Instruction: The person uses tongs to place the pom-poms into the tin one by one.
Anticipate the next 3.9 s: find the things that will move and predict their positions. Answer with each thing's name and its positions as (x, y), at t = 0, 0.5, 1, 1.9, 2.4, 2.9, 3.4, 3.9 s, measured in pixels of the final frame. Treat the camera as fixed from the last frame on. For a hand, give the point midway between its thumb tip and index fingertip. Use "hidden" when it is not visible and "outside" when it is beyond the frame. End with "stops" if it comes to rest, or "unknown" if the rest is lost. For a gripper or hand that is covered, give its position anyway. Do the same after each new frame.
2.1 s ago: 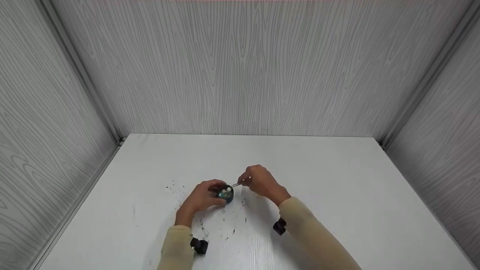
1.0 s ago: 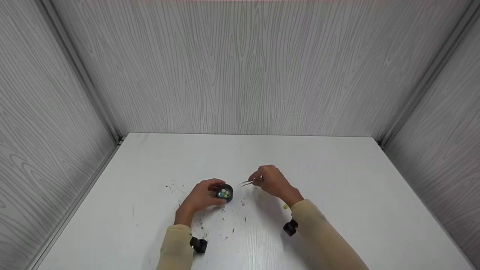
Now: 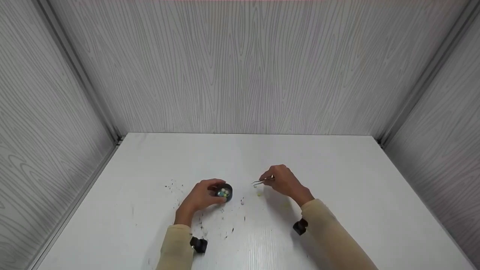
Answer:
metal tweezers: (263, 180) (259, 188) (255, 191) stops
right hand: (259, 178) (255, 185) (251, 189) stops

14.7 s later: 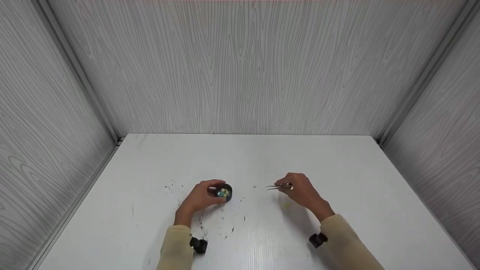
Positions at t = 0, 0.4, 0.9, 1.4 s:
metal tweezers: (280, 186) (288, 189) (296, 194) (298, 196)
right hand: (274, 184) (282, 186) (291, 192) (292, 194)

